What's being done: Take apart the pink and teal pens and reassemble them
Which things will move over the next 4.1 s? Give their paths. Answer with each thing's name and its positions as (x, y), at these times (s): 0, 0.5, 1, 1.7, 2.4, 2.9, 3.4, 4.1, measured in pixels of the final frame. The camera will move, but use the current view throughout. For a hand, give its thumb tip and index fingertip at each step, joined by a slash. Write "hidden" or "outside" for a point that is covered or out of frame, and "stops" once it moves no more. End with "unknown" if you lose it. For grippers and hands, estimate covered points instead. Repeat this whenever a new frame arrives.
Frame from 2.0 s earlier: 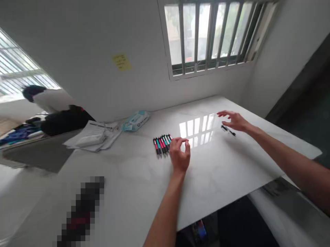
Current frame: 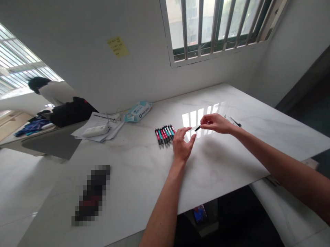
black pen grip section: (197, 128) (194, 134) (193, 133) (191, 131) (193, 132) stops
small silver pen tip: (225, 116) (225, 116) (224, 109) (202, 123) (199, 129) stops
right hand: (200, 127)/(202, 127) (198, 134)/(196, 132) (223, 111)/(224, 110) (202, 126)/(200, 124) (199, 132)/(198, 130) (199, 131)/(198, 130) (198, 132)/(198, 130) (198, 132)/(197, 134)

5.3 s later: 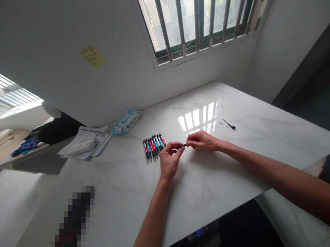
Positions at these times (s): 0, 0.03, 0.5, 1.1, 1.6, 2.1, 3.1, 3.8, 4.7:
white pen barrel with black clicker: (231, 126) (231, 126) (231, 126) (232, 121) (190, 156) (184, 153) (183, 150) (185, 155) (184, 152)
thin ink refill: (227, 122) (227, 122) (227, 122) (227, 122) (227, 122) (227, 122) (227, 122) (208, 126) (205, 117)
left hand: (184, 147)/(182, 145) (184, 147)/(181, 145) (174, 142)/(175, 138) (180, 144)/(179, 140) (192, 151)/(192, 147) (188, 149)/(188, 147) (186, 150)/(187, 147) (190, 152)/(192, 148) (187, 150)/(188, 146)
right hand: (187, 145)/(190, 149) (187, 145)/(190, 150) (213, 116)/(212, 115) (227, 116)/(225, 114) (189, 146)/(188, 142) (214, 128)/(213, 124) (194, 140)/(191, 139) (210, 129)/(212, 128) (208, 131)/(206, 129)

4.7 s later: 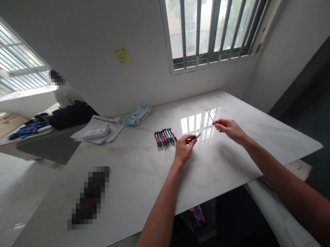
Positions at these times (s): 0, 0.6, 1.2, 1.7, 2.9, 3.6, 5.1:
thin ink refill: (210, 117) (206, 125) (196, 123) (196, 121) (195, 125) (198, 124) (198, 124)
small pen spring: (224, 124) (224, 124) (224, 124) (224, 124) (203, 120) (197, 120) (198, 121)
right hand: (215, 125)/(213, 125) (201, 134)/(200, 133) (224, 126)/(225, 124) (232, 122)/(231, 122) (202, 119)/(201, 118) (199, 119)/(197, 117) (199, 120)/(197, 118)

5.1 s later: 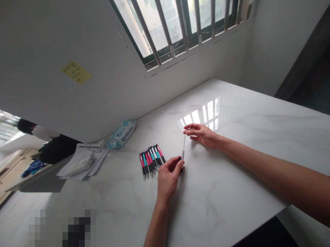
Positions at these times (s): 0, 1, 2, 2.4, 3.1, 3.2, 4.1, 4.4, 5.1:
black pen grip section: hidden hidden (190, 133) (189, 137) (188, 138) (188, 139) (185, 150) stops
white pen barrel with black clicker: (183, 158) (187, 151) (169, 156) (169, 157) (169, 157) (169, 158) (175, 157) stops
thin ink refill: (184, 143) (191, 141) (179, 146) (179, 146) (179, 147) (179, 148) hidden hidden hidden
left hand: (184, 161)/(182, 159) (187, 159)/(178, 150) (170, 159)/(170, 156) (170, 160)/(170, 156) (169, 160)/(169, 156) (169, 160)/(170, 156) (176, 159)/(174, 156) stops
right hand: (186, 133)/(185, 129) (184, 161)/(182, 157) (190, 137)/(186, 133) (190, 142)/(186, 137) (190, 142)/(186, 138) (189, 144)/(186, 140) (186, 153)/(183, 153) (185, 150)/(185, 151) (186, 149)/(187, 149)

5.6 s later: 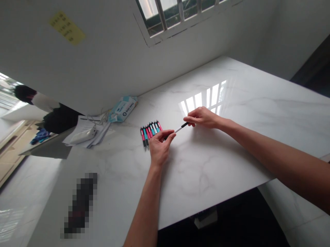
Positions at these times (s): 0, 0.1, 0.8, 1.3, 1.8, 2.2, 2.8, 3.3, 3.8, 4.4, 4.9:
black pen grip section: (185, 125) (182, 124) (183, 126) (183, 127) (178, 129) (177, 131) (181, 135) (180, 131) hidden hidden hidden
white pen barrel with black clicker: (176, 131) (174, 130) (175, 131) (175, 131) (171, 133) (170, 135) (170, 138) (171, 127) (157, 129) hidden hidden
left hand: (175, 133)/(173, 131) (175, 133)/(172, 131) (175, 133)/(172, 131) (173, 133)/(171, 131) (167, 136)/(164, 128) (164, 137)/(163, 129) (163, 137)/(161, 127) (132, 140)/(129, 135) (136, 143)/(137, 138) (123, 145)/(123, 140) (125, 145)/(126, 139)
right hand: (184, 121)/(190, 126) (184, 124)/(187, 124) (184, 124)/(188, 126) (184, 127)/(186, 127) (180, 131)/(182, 129) (179, 130)/(181, 130) (179, 136)/(181, 136) (179, 131)/(177, 128) (155, 135)/(161, 129) (144, 141)/(151, 129) (160, 139)/(160, 135)

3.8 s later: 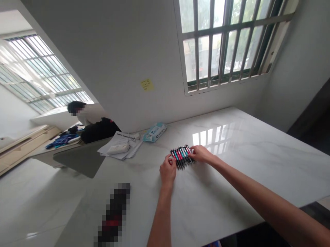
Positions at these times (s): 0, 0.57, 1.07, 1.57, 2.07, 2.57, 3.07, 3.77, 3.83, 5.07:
bunch of pink and teal pens: (182, 157) (180, 152) (187, 155) (201, 148) (216, 141) (233, 136) (232, 138) stops
pink pen with black grip: hidden hidden hidden hidden hidden hidden hidden (229, 143) (229, 143) (234, 138)
left hand: (172, 158)/(172, 154) (164, 158)/(164, 154) (165, 159)/(166, 154) (167, 158)/(168, 153) (170, 158)/(171, 154) (172, 158)/(174, 155) stops
right hand: (188, 155)/(191, 151) (177, 159)/(182, 149) (191, 158)/(190, 156) unknown

